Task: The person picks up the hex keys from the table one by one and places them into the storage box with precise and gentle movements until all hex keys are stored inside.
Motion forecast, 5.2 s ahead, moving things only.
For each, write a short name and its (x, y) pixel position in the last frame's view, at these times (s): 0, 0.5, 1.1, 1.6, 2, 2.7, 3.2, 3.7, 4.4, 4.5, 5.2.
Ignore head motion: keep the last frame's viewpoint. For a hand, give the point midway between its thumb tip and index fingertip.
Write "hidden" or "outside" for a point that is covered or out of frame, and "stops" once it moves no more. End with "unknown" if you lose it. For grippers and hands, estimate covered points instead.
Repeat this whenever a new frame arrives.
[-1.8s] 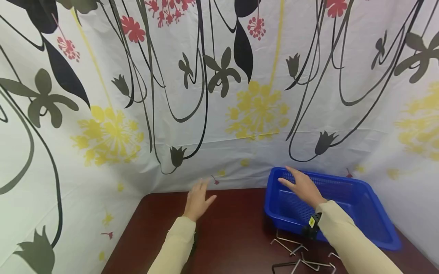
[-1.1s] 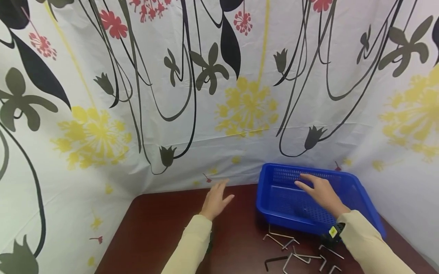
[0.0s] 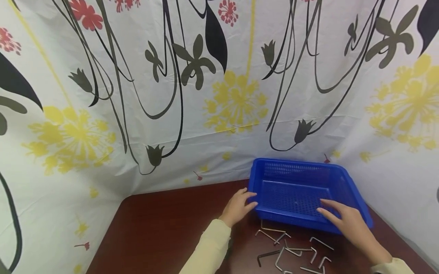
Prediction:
silver hex key: (310, 270) (310, 270) (310, 270) (310, 267) (310, 265) (311, 265) (312, 264) (317, 242) (314, 205) (313, 201) (306, 175)
right hand: (323, 204) (330, 224) (325, 270) (320, 270) (323, 272) (320, 270) (322, 269) (329, 249) (327, 210) (326, 205) (319, 180)

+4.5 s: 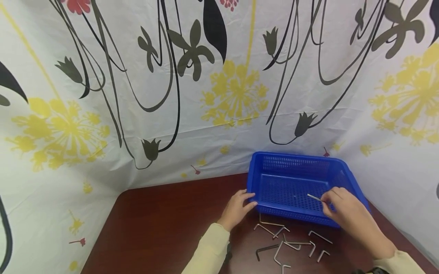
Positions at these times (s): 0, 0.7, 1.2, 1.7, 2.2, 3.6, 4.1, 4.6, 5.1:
silver hex key: (315, 198) (308, 171) (309, 167) (309, 166) (307, 167) hidden hidden (312, 192) (312, 192)
right hand: (328, 202) (321, 176) (319, 172) (319, 171) (316, 173) unknown

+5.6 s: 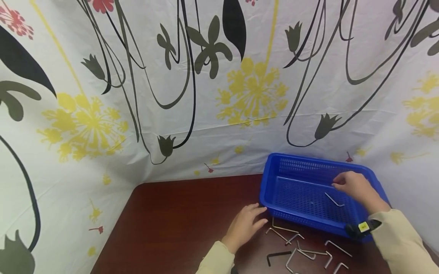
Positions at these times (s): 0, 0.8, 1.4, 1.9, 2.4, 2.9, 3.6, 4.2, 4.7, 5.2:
black hex key: (278, 254) (278, 254) (281, 253) (282, 252) (282, 248) (281, 237) (286, 211) (287, 198) (296, 190) (302, 181)
left hand: (270, 214) (276, 242) (279, 259) (277, 255) (278, 252) (281, 239) (281, 215) (284, 200) (292, 191) (297, 181)
right hand: (337, 186) (335, 211) (333, 223) (336, 224) stops

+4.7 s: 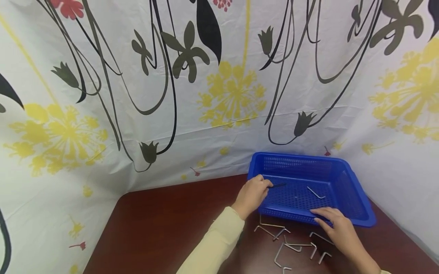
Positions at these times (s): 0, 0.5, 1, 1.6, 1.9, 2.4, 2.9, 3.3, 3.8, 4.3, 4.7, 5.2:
black hex key: (278, 186) (283, 177) (283, 166) (282, 160) (285, 158) (289, 156) (290, 157) (289, 158) (291, 159) (291, 163) (288, 170) (283, 179)
left hand: (274, 187) (278, 177) (279, 168) (278, 161) (282, 159) (286, 158) (287, 158) (287, 158) (289, 159) (288, 165) (286, 170) (281, 178)

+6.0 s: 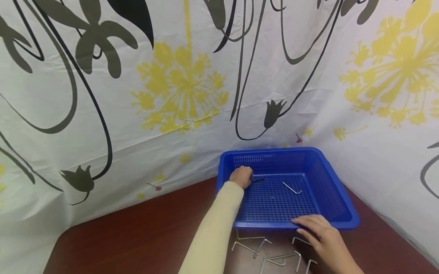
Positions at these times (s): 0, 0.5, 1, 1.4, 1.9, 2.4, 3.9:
left hand: (255, 179) (253, 172) (245, 177) (233, 188) (228, 201) (228, 214) (228, 218)
right hand: (298, 225) (299, 228) (298, 229) (297, 229) (299, 240) (305, 252) outside

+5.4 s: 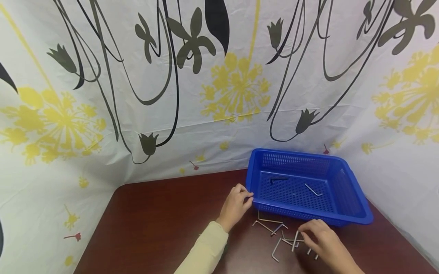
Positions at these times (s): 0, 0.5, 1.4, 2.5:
silver hex key: (295, 241) (302, 216) (303, 195) (306, 174)
right hand: (303, 231) (312, 211) (314, 191) (317, 171)

